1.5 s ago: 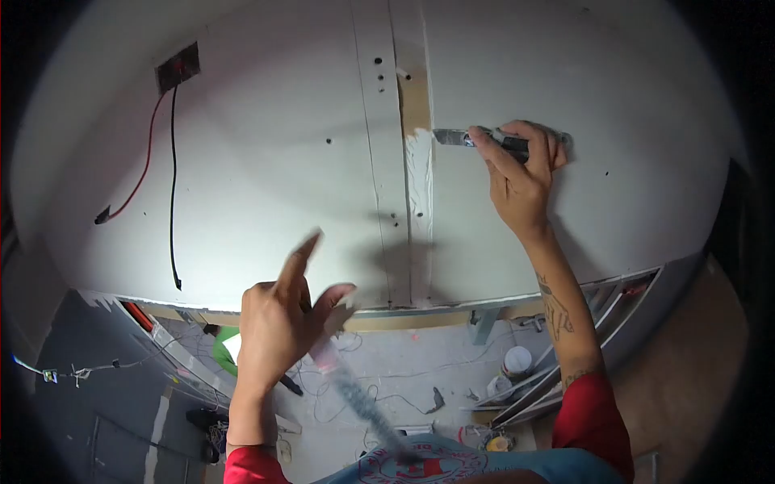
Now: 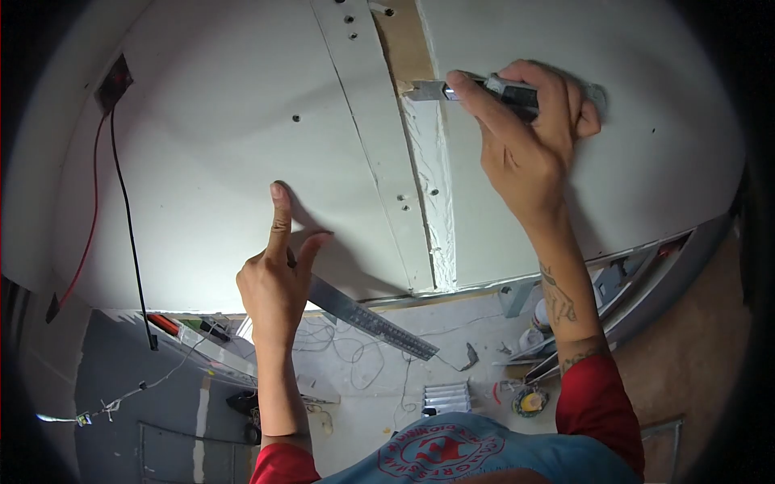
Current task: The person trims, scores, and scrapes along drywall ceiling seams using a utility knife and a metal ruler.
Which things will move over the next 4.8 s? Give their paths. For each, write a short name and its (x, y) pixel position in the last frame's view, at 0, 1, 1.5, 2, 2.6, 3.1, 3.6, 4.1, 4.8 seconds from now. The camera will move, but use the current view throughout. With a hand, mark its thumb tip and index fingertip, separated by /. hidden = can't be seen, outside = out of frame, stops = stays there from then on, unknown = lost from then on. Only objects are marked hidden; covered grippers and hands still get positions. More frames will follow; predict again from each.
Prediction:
utility knife: (503, 93) (503, 112) (500, 90) (499, 95) (485, 55) (593, 29) (569, 53) (533, 103) (540, 149)
L-shaped metal ruler: (345, 307) (347, 308) (349, 308) (349, 310) (370, 277) (391, 217) (396, 310) (366, 353) (376, 442)
left hand: (322, 237)/(275, 182) (316, 236)/(274, 182) (319, 237)/(275, 182) (319, 236)/(276, 181) (333, 185)/(304, 157) (381, 103)/(402, 41) (397, 167)/(426, 114) (316, 281)/(307, 289) (374, 442)/(367, 448)
right hand: (482, 103)/(453, 83) (475, 121)/(452, 103) (470, 101)/(446, 81) (474, 108)/(452, 89) (445, 69)/(469, 46) (530, 10)/outside (550, 53)/(558, 28) (508, 116)/(509, 76) (535, 163)/(528, 149)

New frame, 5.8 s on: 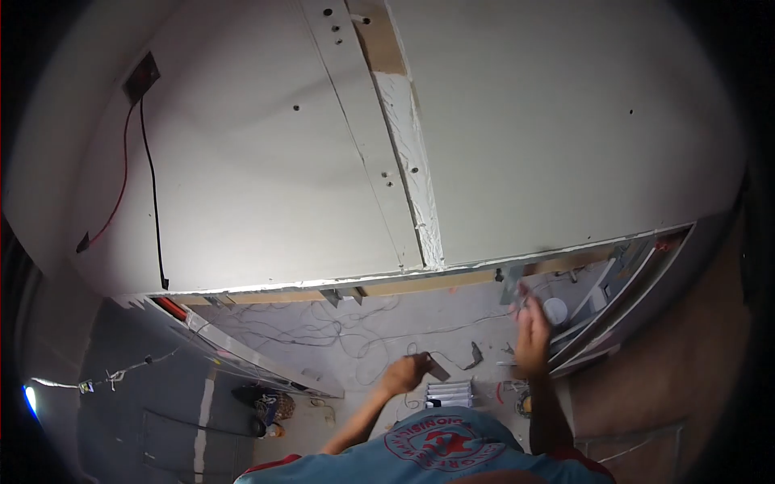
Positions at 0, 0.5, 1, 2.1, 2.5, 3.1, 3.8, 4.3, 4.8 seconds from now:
utility knife: (518, 298) (486, 98) (474, 86) outside (479, 74) outside (467, 75) (454, 43) (465, 86)
L-shaped metal ruler: (434, 369) (371, 274) (322, 185) (317, 150) (319, 158) (321, 156) (317, 156) (320, 153) (325, 155)
left hand: (431, 362)/(426, 360) (366, 254)/(333, 242) (293, 74)/(280, 83) (299, 43)/(286, 48) stops
right hand: (522, 309)/(520, 282) (496, 114)/(470, 92) (482, 93)/(445, 77) outside (486, 87)/(445, 70) (447, 21)/(414, 0) (467, 90)/(428, 71) (449, 59)/(415, 37) (460, 103)/(423, 79)

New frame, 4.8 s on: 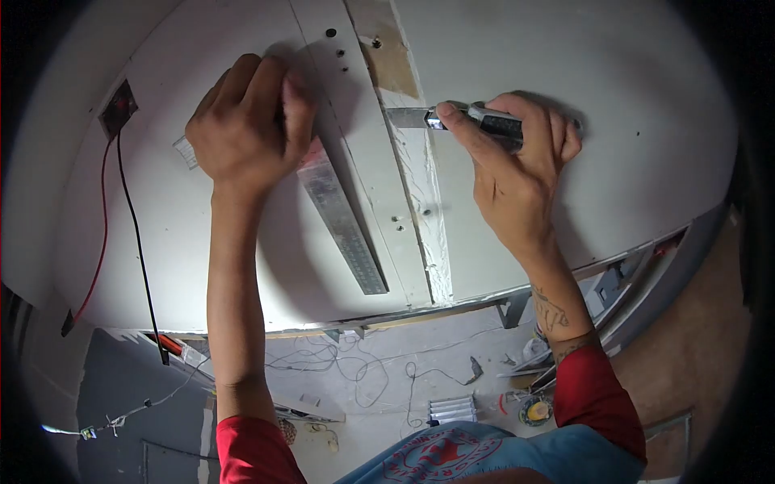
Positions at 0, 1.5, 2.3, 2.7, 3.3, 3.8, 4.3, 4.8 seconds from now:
utility knife: (484, 121) (506, 91) outside (527, 51) (500, 90) (473, 47) (479, 96) (476, 16)
L-shaped metal ruler: (332, 203) hidden (415, 223) (415, 229) (325, 228) stops
right hand: (476, 138)/(440, 115) (495, 103)/(459, 84) outside (508, 64)/(489, 40) (480, 108)/(455, 89) (460, 70)/(433, 49) (466, 113)/(439, 93) (446, 34)/(421, 8)

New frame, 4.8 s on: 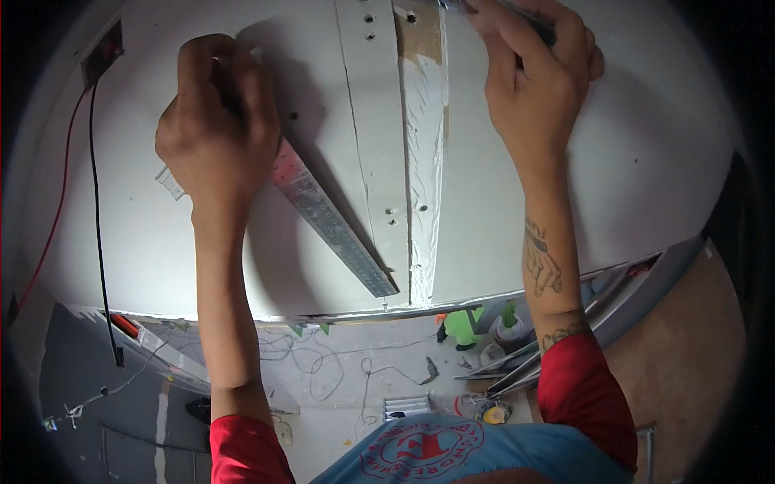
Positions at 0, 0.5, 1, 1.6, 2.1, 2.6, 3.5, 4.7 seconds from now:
utility knife: (523, 21) (508, 97) (540, 6) (526, 99) (527, 68) outside (531, 86) (510, 79)
L-shaped metal ruler: (315, 208) (316, 208) (318, 208) (319, 216) (333, 211) (409, 215) (319, 229) (317, 222)
left hand: (246, 52)/(238, 49) (246, 54)/(239, 50) (244, 56)/(238, 47) (243, 60)/(235, 49) (251, 57)/(241, 43) (443, 59)/(410, 42) (263, 56)/(234, 49) (255, 63)/(231, 49)
right hand: (486, 30)/outside (493, 112)/(472, 84) outside (504, 111)/(486, 83) (507, 66)/(487, 34) outside (507, 97)/(493, 69) (492, 93)/(468, 64)

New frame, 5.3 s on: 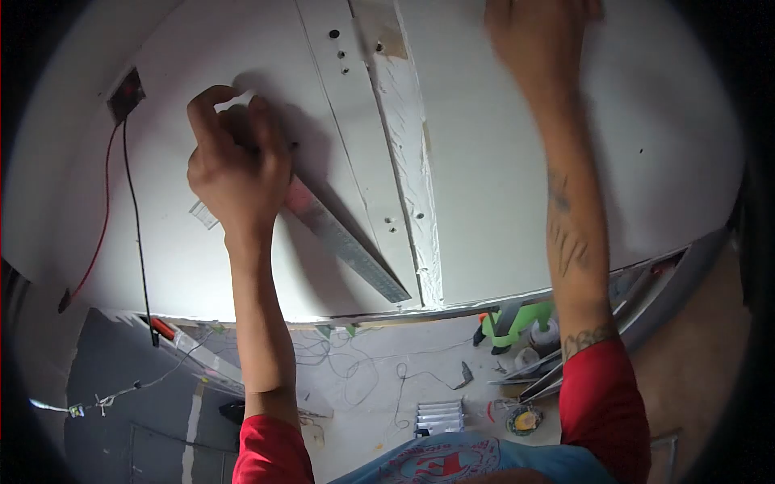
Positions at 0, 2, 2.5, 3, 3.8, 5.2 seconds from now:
utility knife: hidden hidden hidden hidden (431, 402) (338, 329)
L-shaped metal ruler: (327, 227) hidden hidden hidden (415, 366) (454, 366)

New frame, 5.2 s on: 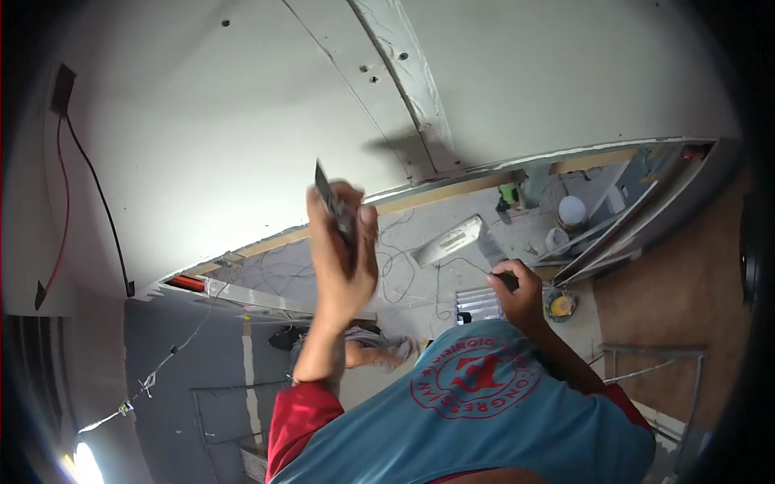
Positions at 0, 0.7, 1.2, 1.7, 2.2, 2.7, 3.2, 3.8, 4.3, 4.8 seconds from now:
utility knife: (338, 214) (336, 73) (343, 90) (340, 71) (338, 95) (337, 102) (350, 98) (354, 129) (350, 102) (356, 119)
L-shaped metal ruler: (484, 244) (483, 260) (490, 256) (503, 295) (506, 292) (459, 294) (463, 322) (482, 321) (472, 320) (513, 287)
left hand: (368, 206)/(350, 187) (335, 81)/(321, 95) (352, 98)/(333, 115) (345, 79)/(325, 92) (347, 103)/(334, 112) (343, 107)/(326, 128) (356, 101)/(336, 121) (364, 133)/(350, 148) (359, 107)/(341, 125) (362, 119)/(347, 136)
right hand: (488, 276)/(496, 268) (493, 291)/(502, 286) (501, 274)/(510, 260) (521, 238)/(517, 270) (504, 203)/(520, 234) (457, 214)/(476, 255) (475, 281)/(480, 317) (494, 279)/(500, 316) (481, 279)/(487, 317) (531, 248)/(536, 259)

